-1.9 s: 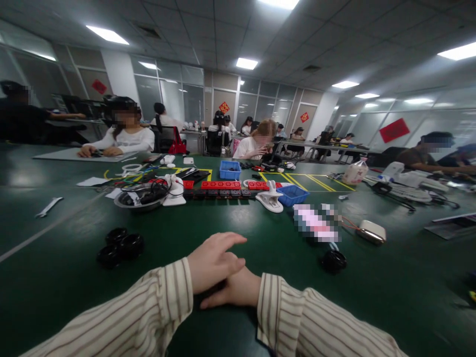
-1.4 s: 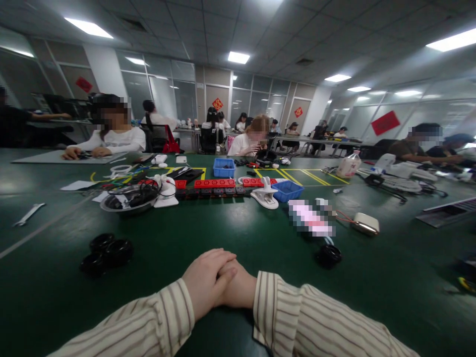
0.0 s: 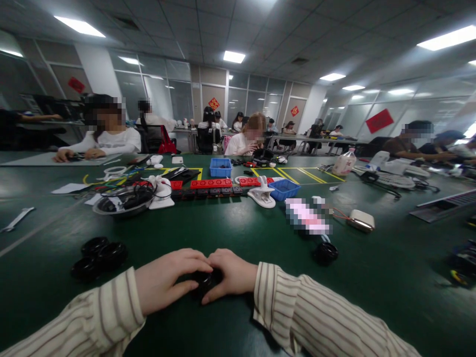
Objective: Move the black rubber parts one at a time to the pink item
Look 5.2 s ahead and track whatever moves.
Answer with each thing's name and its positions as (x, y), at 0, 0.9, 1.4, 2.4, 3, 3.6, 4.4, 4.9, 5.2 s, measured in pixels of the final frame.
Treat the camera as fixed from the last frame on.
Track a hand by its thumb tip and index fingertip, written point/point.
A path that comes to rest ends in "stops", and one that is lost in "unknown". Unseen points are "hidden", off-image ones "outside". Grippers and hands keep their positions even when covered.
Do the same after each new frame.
black rubber ring: hidden hidden hidden hidden (195, 282) (191, 289) (192, 292) (193, 294) (190, 290)
left hand: (195, 282)/(214, 274) (199, 283)/(216, 278) (202, 283)/(213, 267) (206, 277)/(210, 266) (205, 299)/(201, 267) (199, 315)/(208, 262) (207, 302)/(206, 271) (204, 309)/(211, 268) (199, 299)/(205, 281)
right hand: (200, 309)/(202, 279) (202, 309)/(202, 282) (202, 301)/(196, 271) (195, 297)/(204, 270) (192, 276)/(200, 258) (185, 296)/(190, 269) (186, 288)/(198, 270) (189, 298)/(189, 275) (190, 296)/(193, 282)

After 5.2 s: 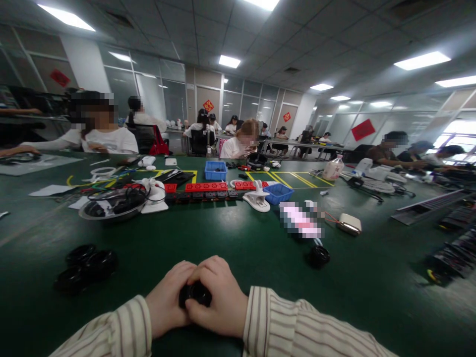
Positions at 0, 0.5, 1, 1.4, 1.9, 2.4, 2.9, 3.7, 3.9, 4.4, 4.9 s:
black rubber ring: (197, 293) (196, 294) (198, 294) (198, 304) (199, 293) (196, 300) (189, 311) (192, 312) (196, 300) (195, 314) (194, 310)
left hand: (196, 306)/(202, 288) (199, 310)/(201, 286) (201, 322)/(205, 276) (194, 311)/(202, 293) (197, 314)/(204, 289) (198, 316)/(208, 280) (191, 319)/(204, 299) (193, 322)/(207, 289) (198, 327)/(208, 278) (192, 322)/(208, 286) (194, 321)/(207, 287)
right hand: (188, 304)/(191, 290) (181, 311)/(191, 287) (185, 311)/(189, 283) (188, 312)/(186, 301) (183, 306)/(194, 288) (184, 321)/(187, 295) (192, 321)/(185, 320) (196, 321)/(183, 319) (189, 314)/(185, 294) (196, 321)/(184, 320) (195, 321)/(185, 321)

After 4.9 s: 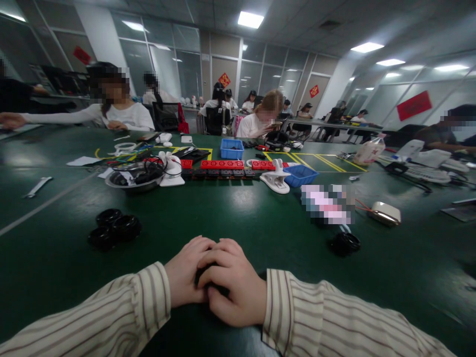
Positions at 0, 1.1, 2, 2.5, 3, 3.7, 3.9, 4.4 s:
left hand: (211, 289)/(223, 260) (209, 293)/(219, 273) (216, 296)/(222, 259) (213, 299)/(224, 263) (211, 292)/(220, 272) (212, 292)/(223, 265) (214, 290)/(220, 267) (210, 290)/(224, 261)
right hand: (212, 291)/(203, 289) (209, 290)/(204, 286) (201, 287)/(205, 267) (211, 288)/(201, 279) (215, 293)/(204, 294) (209, 290)/(201, 280) (204, 286)/(203, 273) (211, 288)/(201, 281)

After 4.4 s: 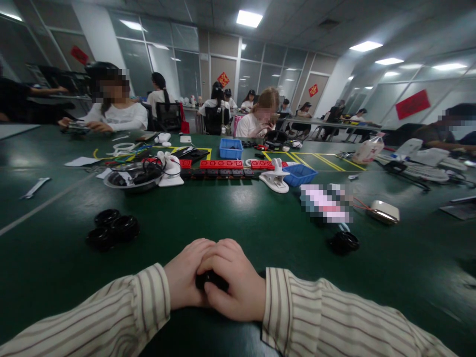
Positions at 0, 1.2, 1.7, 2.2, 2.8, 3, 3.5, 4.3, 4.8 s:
black rubber ring: (212, 280) (210, 286) (211, 283) (213, 277) (212, 273) (213, 280) (213, 271) (248, 231) (247, 230)
black rubber ring: hidden hidden hidden hidden hidden hidden hidden (216, 257) (288, 298)
left hand: (210, 289)/(223, 260) (208, 293)/(217, 271) (209, 293)/(216, 275) (211, 292)/(218, 267) (213, 293)/(224, 262) (209, 291)/(221, 270) (212, 285)/(220, 260) (211, 287)/(212, 230) (206, 299)/(211, 235)
right hand: (210, 288)/(200, 281) (209, 294)/(203, 293) (207, 292)/(202, 287) (202, 287)/(204, 274) (198, 291)/(203, 270) (209, 289)/(202, 282) (205, 283)/(202, 261) (237, 236)/(241, 222) (286, 311)/(275, 291)

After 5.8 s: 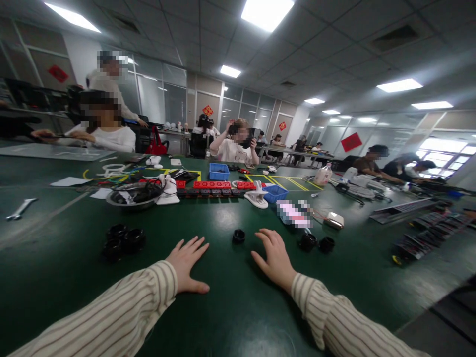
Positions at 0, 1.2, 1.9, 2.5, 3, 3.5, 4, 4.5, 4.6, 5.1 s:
black rubber ring: (239, 236) (357, 241) (333, 241) hidden hidden hidden hidden hidden hidden hidden
round black rubber part: (117, 232) (117, 232) (117, 232) (117, 232) (117, 232) (159, 212) (215, 246) (213, 273) (212, 277) (216, 283)
right hand: (256, 250)/(257, 234) (347, 233)/(357, 233) (324, 235)/(330, 234) (334, 234)/(337, 230) (123, 225)/(128, 216) (154, 216)/(156, 210) (211, 248)/(209, 239) (204, 272)/(209, 261) (206, 276)/(206, 265) (206, 293)/(210, 269)

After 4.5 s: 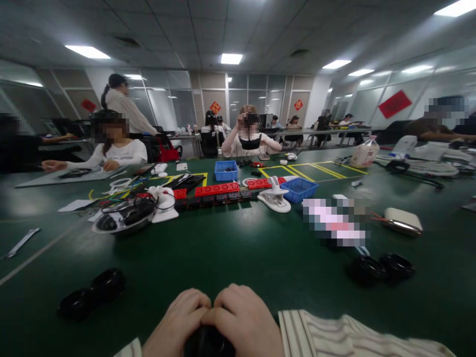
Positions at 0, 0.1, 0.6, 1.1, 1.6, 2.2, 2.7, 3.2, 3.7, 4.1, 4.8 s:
round black rubber part: (208, 342) (205, 355) outside outside outside outside outside (217, 267) (221, 250) (220, 250) (215, 253)
left hand: (215, 352)/(213, 331) outside/(215, 342) outside/(221, 334) outside/(219, 353) outside/(221, 351) outside/(221, 341) outside/(224, 325) (217, 278)/(219, 263) (229, 264)/(220, 239) (226, 263)/(221, 250) (222, 265)/(218, 249)
right hand: (187, 355)/(202, 318) outside/(194, 332) outside/(194, 352) outside outside outside outside (212, 272)/(209, 263) (217, 241)/(225, 231) (214, 248)/(216, 245) (214, 258)/(208, 251)

